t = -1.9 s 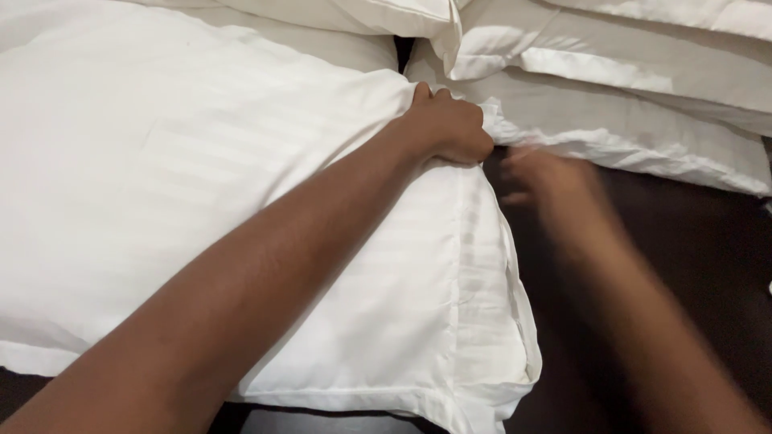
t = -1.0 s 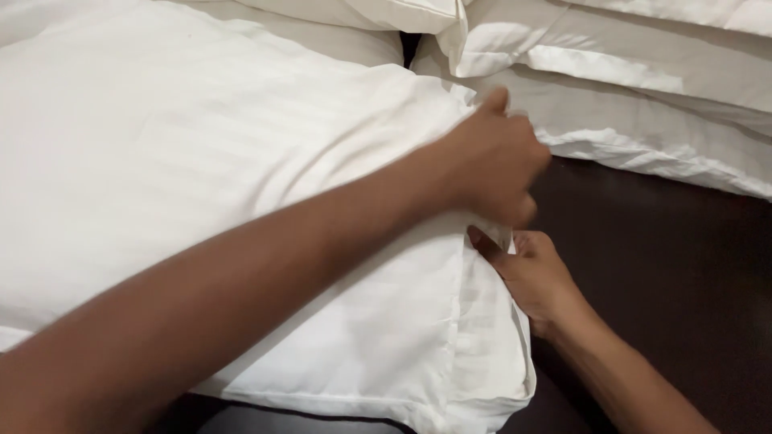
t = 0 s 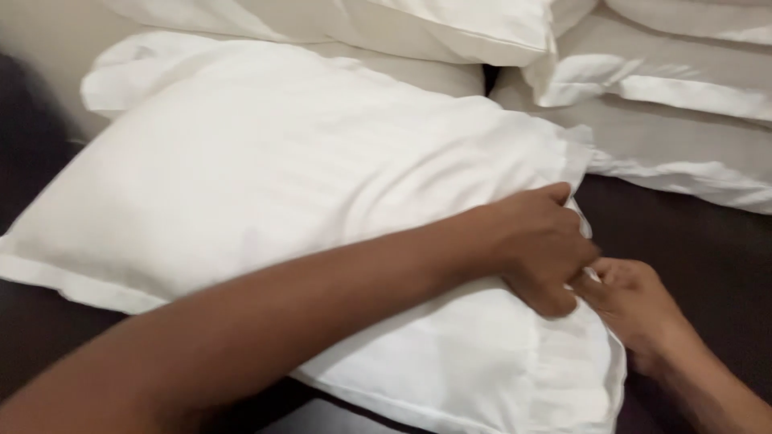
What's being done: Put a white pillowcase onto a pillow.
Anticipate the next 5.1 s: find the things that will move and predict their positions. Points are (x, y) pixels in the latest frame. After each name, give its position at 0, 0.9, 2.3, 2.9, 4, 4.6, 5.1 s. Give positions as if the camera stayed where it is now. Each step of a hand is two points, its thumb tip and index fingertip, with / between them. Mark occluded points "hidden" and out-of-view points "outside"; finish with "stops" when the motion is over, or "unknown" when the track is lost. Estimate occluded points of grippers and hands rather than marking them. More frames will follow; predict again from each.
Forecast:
pillow in white striped pillowcase: (302, 205) (295, 225) (327, 179) (332, 188) (329, 148) (359, 153) (335, 138)
left hand: (554, 298)/(554, 279) (520, 361)/(497, 348) (593, 202)/(581, 178) (524, 146)/(554, 100) (583, 57)/(583, 58) (644, 262)/(609, 252) (546, 203)/(519, 182)
right hand: (580, 278)/(582, 297) (554, 408)/(557, 363) (597, 213)/(644, 185) (689, 136)/(676, 161) (508, 278)/(541, 303) (662, 405)/(659, 407) (520, 157)/(532, 141)

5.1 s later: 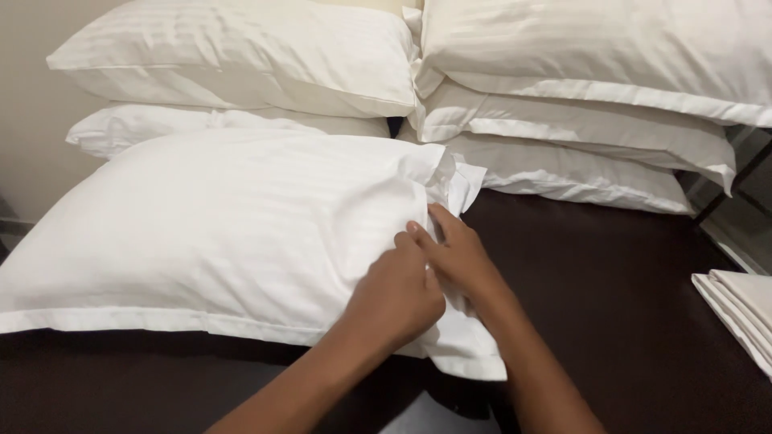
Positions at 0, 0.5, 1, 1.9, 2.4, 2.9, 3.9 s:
pillow in white striped pillowcase: (235, 231) (222, 230) (217, 225) (195, 226) (200, 223) (191, 228) (190, 225)
left hand: (430, 268)/(409, 250) (412, 252)/(382, 196) (447, 298)/(422, 282) (414, 205)/(406, 216) (406, 201)/(398, 188) (402, 192)/(399, 189) (356, 156)/(353, 145)
right hand: (409, 228)/(419, 211) (439, 226)/(442, 209) (457, 222)/(453, 216) (419, 229)/(431, 190) (408, 223)/(400, 213) (373, 227)/(386, 195) (337, 258)/(354, 216)

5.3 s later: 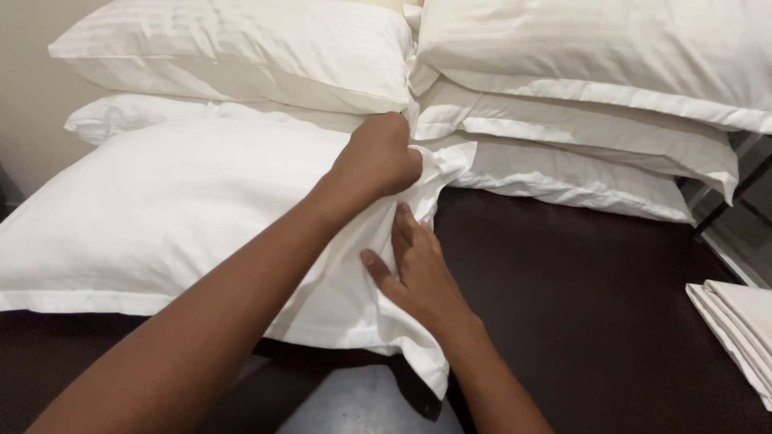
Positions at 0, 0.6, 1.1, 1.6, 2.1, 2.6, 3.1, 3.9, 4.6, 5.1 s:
pillow in white striped pillowcase: (223, 217) (233, 216) (243, 206) (242, 204) (235, 213) (243, 232) (238, 229) (222, 232) (245, 215) (238, 210)
left hand: (408, 152)/(399, 150) (376, 197)/(377, 172) (434, 264)/(425, 265) (405, 315)/(408, 285) (482, 307)/(423, 300) (459, 340)/(404, 320) (431, 212)/(414, 175) (438, 198)/(431, 175) (407, 309)/(404, 299) (386, 264)/(371, 265)
right hand: (364, 258)/(394, 219) (405, 344)/(405, 305) (430, 298)/(446, 285) (455, 284)/(458, 267) (423, 236)/(402, 241) (466, 199)/(464, 185) (438, 219)/(448, 230) (405, 213)/(406, 192) (415, 197)/(420, 184) (409, 248)/(400, 237)

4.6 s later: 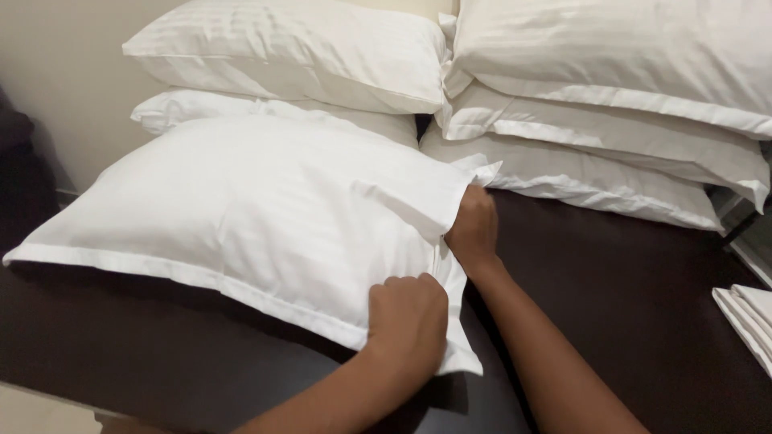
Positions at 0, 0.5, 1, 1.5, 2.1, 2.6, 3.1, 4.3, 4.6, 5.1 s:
pillow in white striped pillowcase: (271, 217) (265, 212) (271, 204) (266, 202) (259, 201) (261, 204) (264, 209) (265, 220) (266, 222) (275, 225)
left hand: (429, 320)/(426, 309) (411, 273)/(394, 273) (386, 275)/(374, 264) (375, 288)/(357, 286) (369, 277)/(355, 270) (391, 313)/(384, 296) (386, 340)/(381, 323) (396, 349)/(382, 332) (353, 198)/(350, 176) (284, 166)/(272, 136)
right hand: (439, 205)/(445, 193) (434, 258)/(425, 246) (397, 298)/(395, 253) (387, 302)/(393, 285) (383, 269)/(382, 254) (380, 264)/(374, 271) (454, 205)/(431, 200) (443, 192)/(453, 203) (401, 158)/(415, 148) (370, 182)/(397, 157)

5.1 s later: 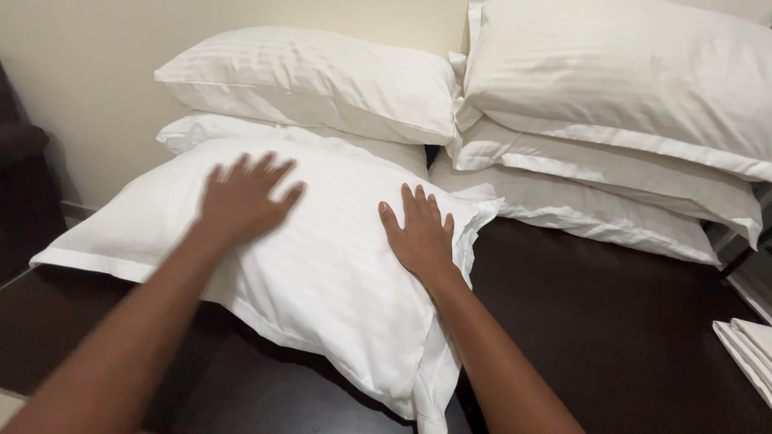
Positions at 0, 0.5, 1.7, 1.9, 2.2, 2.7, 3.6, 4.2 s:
pillow in white striped pillowcase: (287, 247) (295, 259) (428, 195) (446, 272) (435, 293) (434, 292) (445, 299) (433, 293)
left hand: (300, 191)/(290, 161) (86, 231)/(76, 200) (221, 85)/(193, 121) (290, 139)/(273, 176) (286, 179)/(267, 198) (280, 181)/(263, 187) (412, 195)/(403, 187) (318, 175)/(309, 166)
right hand: (381, 209)/(407, 186) (495, 253)/(481, 214) (679, 161)/(644, 170) (655, 213)/(626, 233) (647, 265)/(645, 286) (641, 262)/(668, 287) (492, 215)/(509, 211) (586, 218)/(605, 224)

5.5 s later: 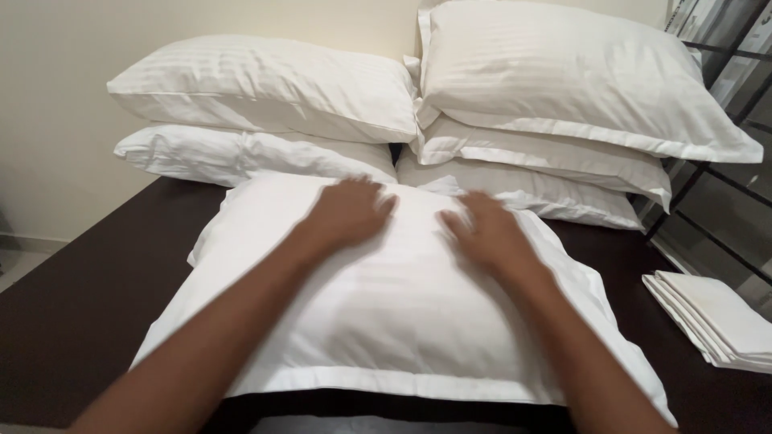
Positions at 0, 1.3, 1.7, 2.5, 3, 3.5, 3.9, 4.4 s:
pillow in white striped pillowcase: (396, 289) (396, 290) (396, 290) (396, 290) (396, 290) (395, 300) (373, 304) (369, 303)
left hand: (394, 202)/(380, 187) (394, 294)/(396, 250) (288, 265)/(281, 222) (399, 243)/(402, 220) (360, 193)/(339, 175) (285, 191)/(264, 187) (203, 199)/(182, 216) (248, 219)/(252, 242)
right hand: (443, 217)/(459, 198) (419, 302)/(433, 251) (501, 294)/(520, 253) (407, 246)/(425, 211) (447, 213)/(464, 202) (525, 241)/(540, 244) (557, 249)/(568, 268) (527, 263)/(534, 298)

